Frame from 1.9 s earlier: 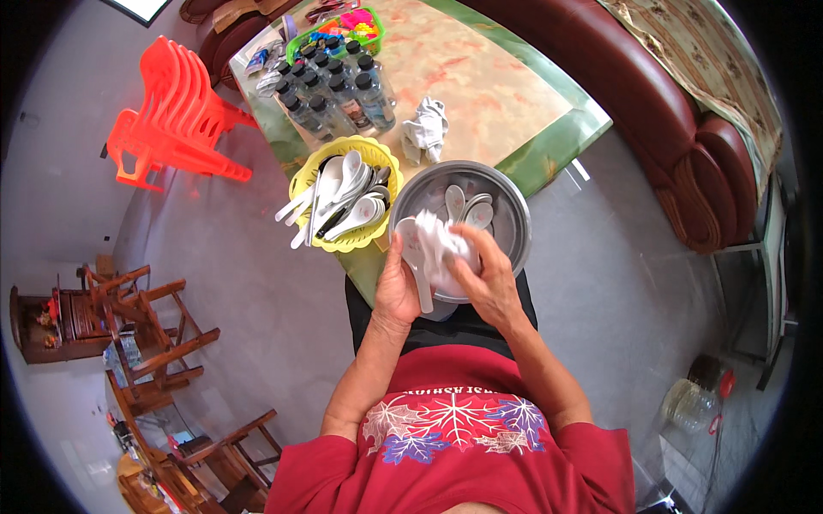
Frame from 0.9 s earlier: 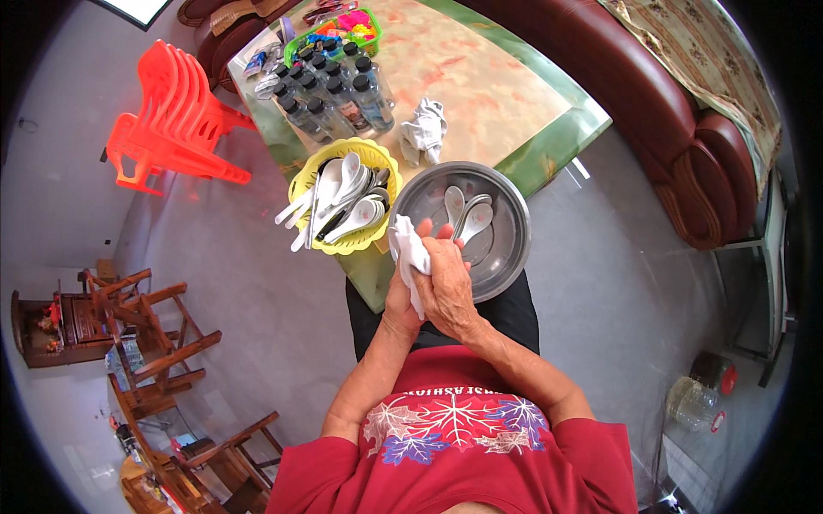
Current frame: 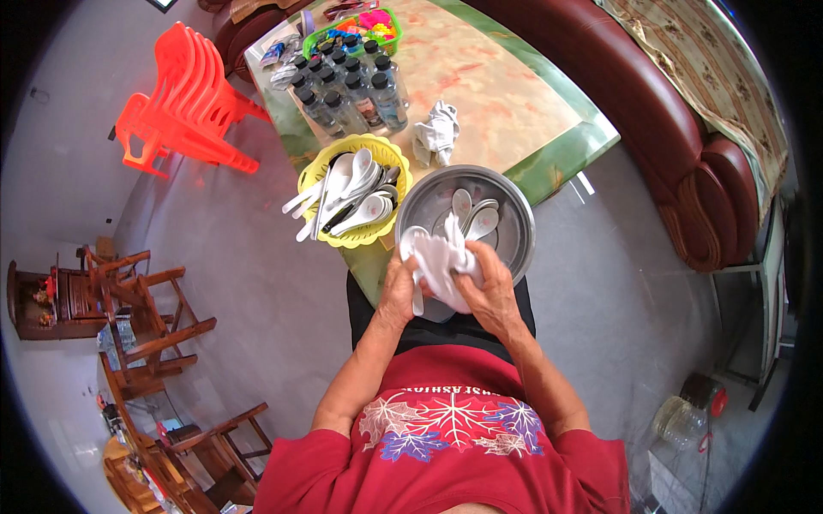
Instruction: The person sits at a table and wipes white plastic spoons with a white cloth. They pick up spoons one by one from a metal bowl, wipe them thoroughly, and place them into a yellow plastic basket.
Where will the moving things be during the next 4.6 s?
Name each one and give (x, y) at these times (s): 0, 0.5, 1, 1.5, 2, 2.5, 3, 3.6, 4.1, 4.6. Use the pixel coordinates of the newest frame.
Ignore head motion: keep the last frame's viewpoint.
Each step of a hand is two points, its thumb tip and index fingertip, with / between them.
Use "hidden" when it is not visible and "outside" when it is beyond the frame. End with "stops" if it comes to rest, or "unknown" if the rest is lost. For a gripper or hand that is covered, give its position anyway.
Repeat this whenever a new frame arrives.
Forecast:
white wiping cloth: (444, 262) (451, 239) (421, 310) (444, 306) (449, 306) (462, 311) (461, 318) (461, 309) (451, 237) (478, 223)
white plastic spoon: (414, 257) (428, 281) (390, 242) (370, 214) stops
white plastic spoon: (481, 226) (481, 226) (481, 226) (481, 226) (481, 226) (485, 232) (483, 209) (460, 211) (477, 228) (478, 250)
left hand: (418, 251)/(422, 238) (434, 253)/(437, 250) (395, 241)/(387, 232) (360, 216)/(359, 209) (427, 225)/(427, 217) (464, 259)/(447, 261) (447, 237)/(438, 241) (427, 239)/(420, 248) (442, 262)/(439, 273) (456, 279)/(454, 290)
right hand: (462, 276)/(463, 246) (465, 248)/(468, 230) (432, 317)/(426, 302) (451, 308)/(450, 296) (457, 310)/(453, 297) (470, 316)/(466, 302) (469, 323)/(465, 307) (472, 317)/(469, 298) (458, 264)/(460, 241) (482, 231)/(487, 218)

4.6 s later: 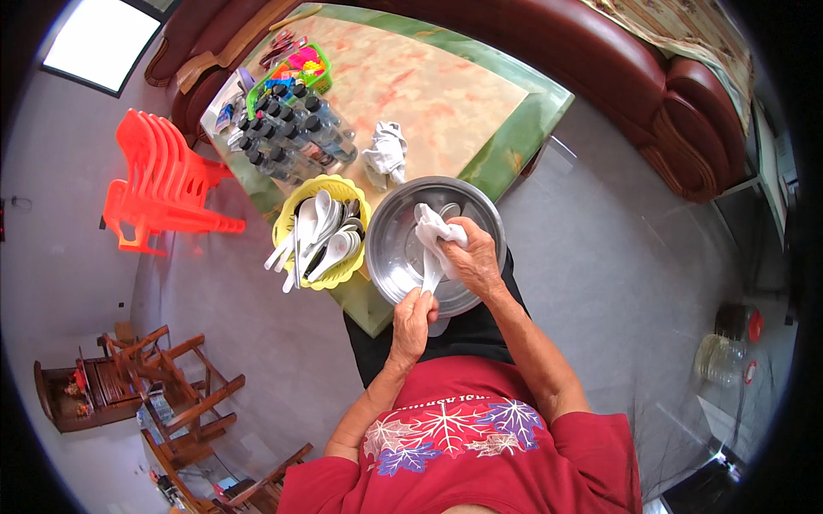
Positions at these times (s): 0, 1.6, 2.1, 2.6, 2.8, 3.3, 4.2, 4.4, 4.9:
white wiping cloth: (436, 234) (424, 261) (421, 263) (457, 226) (405, 255) (417, 295) (439, 306) (411, 280) (424, 239)
white plastic spoon: (431, 267) (433, 298) (434, 286) (434, 275) (428, 271) (414, 261) (387, 263) (396, 269) (423, 284)
left hand: (429, 296)/(430, 306) (431, 289)/(443, 320) (422, 285)/(432, 282) (434, 287)/(441, 287) (417, 277)/(429, 272) (388, 276)/(418, 270) (384, 272)/(401, 272) (408, 278)/(423, 271) (405, 274)/(422, 273)
right hand: (442, 241)/(444, 227) (416, 247)/(400, 242) (421, 265)/(422, 236) (468, 197)/(449, 201) (418, 254)/(419, 226) (433, 299)/(420, 275) (446, 315)/(439, 307) (429, 288)/(418, 264) (430, 227)/(423, 215)

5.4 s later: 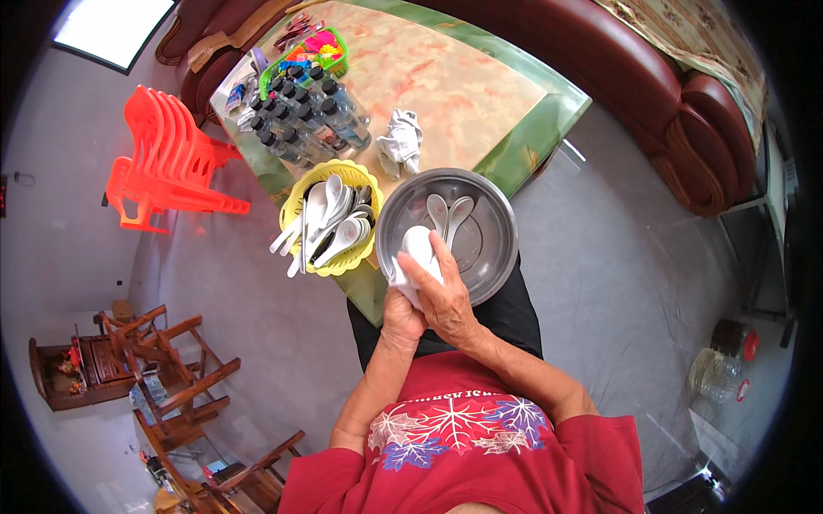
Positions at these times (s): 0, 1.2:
white wiping cloth: (409, 279) (368, 261)
white plastic spoon: (419, 251) (362, 233)
left hand: (401, 262)/(420, 247) (353, 259)/(371, 242)
right hand: (419, 282)/(408, 256) (380, 297)/(364, 282)

